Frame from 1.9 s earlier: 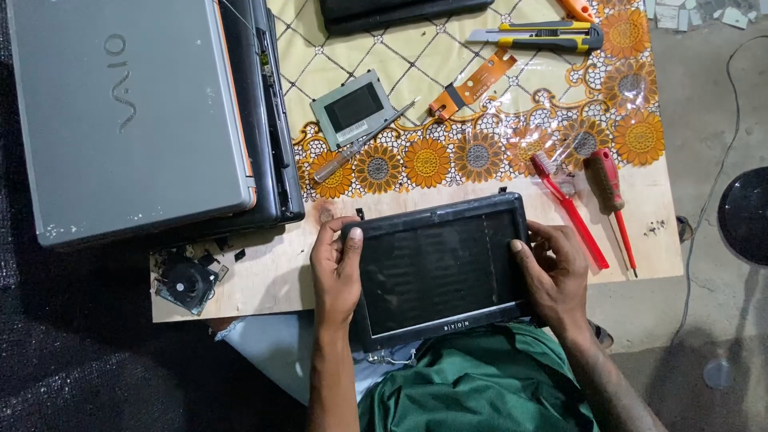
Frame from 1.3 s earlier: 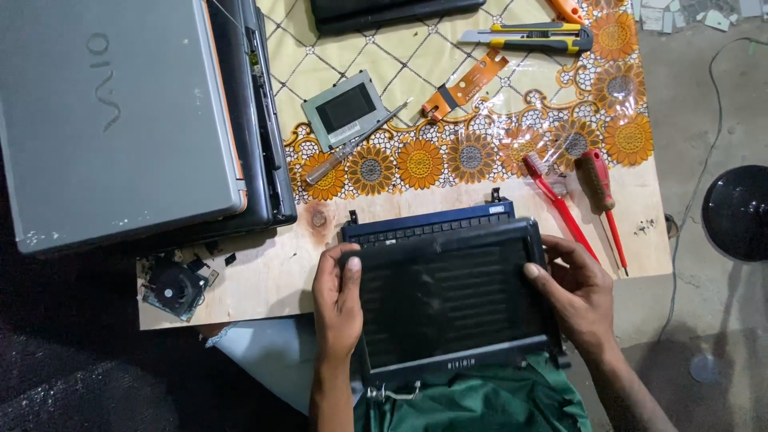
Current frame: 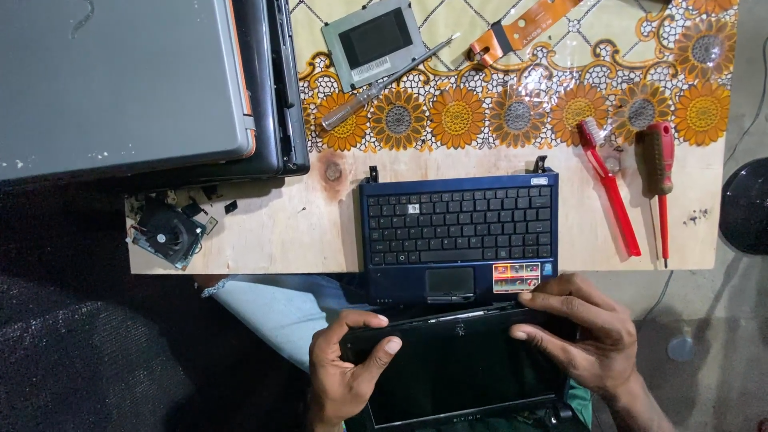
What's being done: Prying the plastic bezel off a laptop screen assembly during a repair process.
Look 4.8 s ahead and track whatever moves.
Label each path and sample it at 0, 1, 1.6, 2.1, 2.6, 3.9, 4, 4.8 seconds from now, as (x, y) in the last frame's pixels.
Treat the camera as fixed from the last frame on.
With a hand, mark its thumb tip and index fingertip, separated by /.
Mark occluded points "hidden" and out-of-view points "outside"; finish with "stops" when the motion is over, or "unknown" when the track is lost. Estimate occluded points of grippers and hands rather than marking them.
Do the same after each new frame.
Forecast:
black laptop screen assembly: (456, 368) (453, 380) (455, 376) (457, 385) (454, 390) stops
left hand: (396, 339)/(386, 324) (400, 360)/(380, 353) (400, 355)/(397, 337) (402, 363)/(397, 350) (400, 376)/(401, 358) (418, 389)/(402, 379) (418, 389)/(402, 377) (417, 380)/(406, 375)
right hand: (519, 334)/(525, 298) (492, 352)/(502, 324) (495, 335)/(487, 310) (458, 349)/(458, 323) (459, 356)/(469, 346) (434, 384)/(467, 374) (433, 387)/(475, 380) (437, 387)/(468, 375)

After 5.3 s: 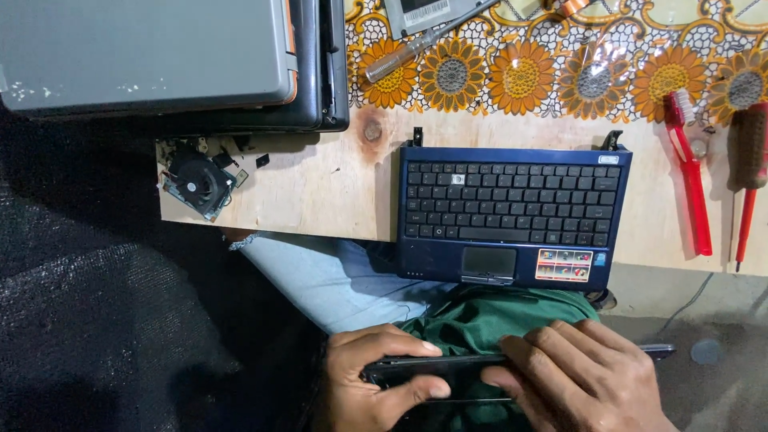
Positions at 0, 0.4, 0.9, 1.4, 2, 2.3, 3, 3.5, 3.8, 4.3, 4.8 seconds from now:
black laptop screen assembly: (494, 383) (493, 367) (492, 365) (496, 359) (492, 357) (495, 363) (494, 373) (499, 382) (502, 388) (505, 391) (506, 384)
left hand: (452, 380)/(436, 351) (411, 356)/(411, 335) (398, 348)/(411, 326) (369, 329)/(405, 314) (379, 328)/(405, 308) (396, 331)/(403, 317) (437, 362)/(434, 349) (434, 380)/(429, 365) (439, 388)/(435, 371) (450, 399)/(437, 370) (450, 384)/(437, 366)
right hand: (481, 374)/(505, 351) (475, 360)/(488, 321) (479, 357)/(491, 314) (517, 351)/(498, 302) (498, 329)/(498, 298) (490, 327)/(497, 324) (459, 363)/(486, 350) (483, 395)/(508, 350) (523, 414)/(542, 355) (526, 406)/(516, 359) (493, 394)/(513, 362)

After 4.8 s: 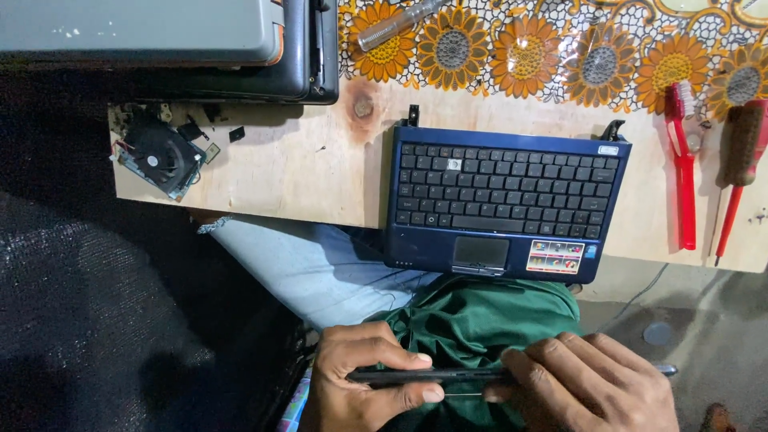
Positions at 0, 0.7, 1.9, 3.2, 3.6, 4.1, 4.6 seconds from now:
black laptop screen assembly: (502, 382) (507, 396) (455, 343) (460, 353) (464, 363) (463, 372) (469, 354)
left hand: (445, 383)/(431, 364) (452, 405)/(437, 377) (392, 300)/(392, 275) (399, 299)/(416, 281) (408, 311)/(422, 296) (418, 320)/(426, 310) (357, 305)/(375, 286)
right hand: (485, 389)/(508, 358) (467, 399)/(478, 377) (533, 272)/(516, 270) (539, 280)/(523, 275) (534, 301)/(523, 291) (457, 315)/(454, 317) (457, 304)/(464, 298)

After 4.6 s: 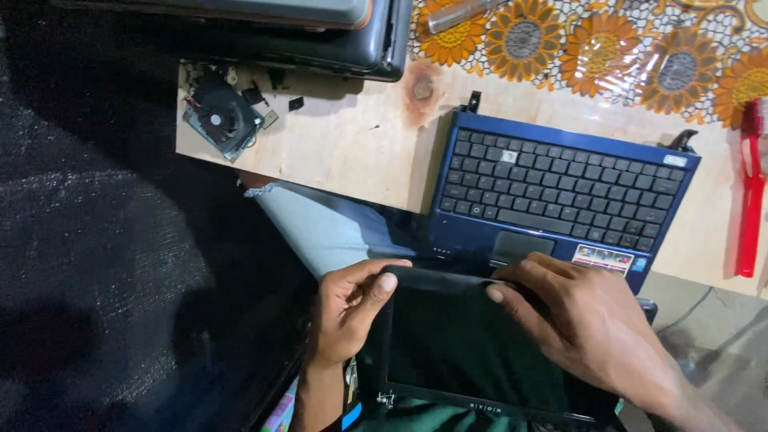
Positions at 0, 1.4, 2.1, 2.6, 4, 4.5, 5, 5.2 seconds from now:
black laptop screen assembly: (502, 346) (522, 339) (524, 336) (524, 335) (513, 358) stops
left hand: (395, 281)/(412, 267) (415, 331)/(413, 334) (414, 355)/(428, 320) (416, 351)/(428, 324) (463, 309)/(467, 284) (486, 300)/(478, 305) (489, 298)/(480, 309) (510, 311)/(513, 294)
right hand: (494, 295)/(500, 291) (517, 283)/(547, 295) (524, 277)/(551, 292) (527, 274)/(553, 290) (503, 317)/(505, 306) (583, 320)/(577, 308) (556, 326)/(568, 324) (551, 320)/(557, 311)

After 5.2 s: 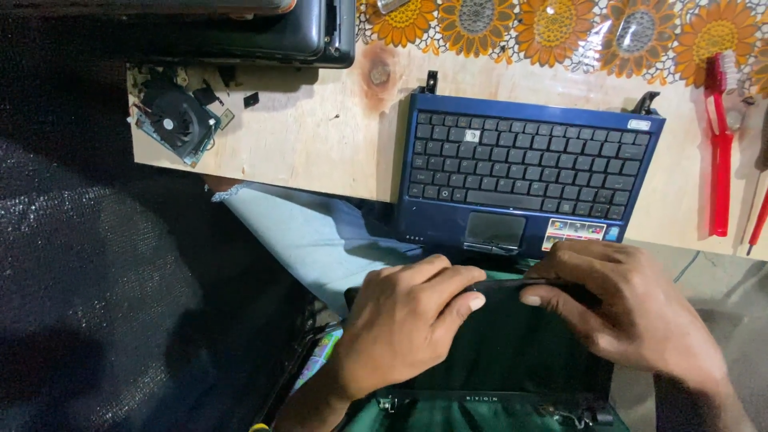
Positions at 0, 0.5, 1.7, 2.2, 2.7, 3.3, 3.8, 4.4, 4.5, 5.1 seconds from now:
black laptop screen assembly: (488, 343) (483, 341) (454, 306) (431, 311) (415, 314) (419, 319) (411, 307) (409, 310) (404, 299) (403, 282)
left hand: (479, 295)/(483, 276) (474, 283)/(480, 277) (414, 248)/(417, 237) (370, 250)/(377, 231) (345, 271)/(356, 240) (358, 279)/(365, 245) (348, 263)/(358, 230) (346, 254)/(357, 232) (337, 242)/(349, 220) (334, 232)/(348, 205)
right hand: (524, 299)/(530, 289) (577, 284)/(573, 286) (551, 329)/(548, 328) (595, 287)/(553, 271) (604, 277)/(525, 238) (551, 334)/(518, 310) (494, 359)/(446, 344) (498, 402)/(422, 354) (471, 423)/(401, 388) outside

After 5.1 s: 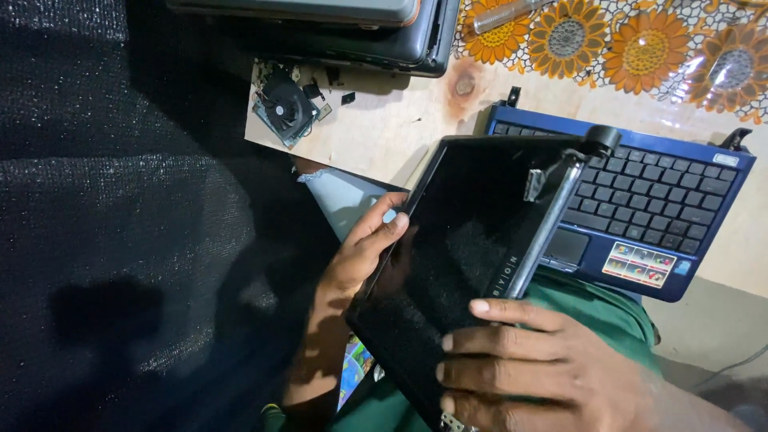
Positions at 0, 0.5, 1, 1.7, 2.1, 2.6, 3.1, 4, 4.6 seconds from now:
black laptop screen assembly: (462, 266) (455, 252) (457, 245) (417, 210) (417, 216) (410, 213) (417, 217) (422, 207) (399, 211)
left hand: (403, 219)/(417, 199) (393, 216)/(401, 190) (387, 208)/(399, 184) (366, 217)/(333, 191) (362, 224)/(345, 185) (352, 214)/(340, 187) (355, 217)/(338, 197) (364, 212)/(339, 198) (347, 223)/(327, 186)
right hand: (478, 414)/(439, 408) (490, 420)/(467, 406) (492, 400)/(493, 385) (543, 325)/(529, 316) (539, 333)/(531, 331) (553, 342)/(533, 344) (539, 355)/(517, 348) (548, 327)/(534, 347) (542, 358)/(531, 353)

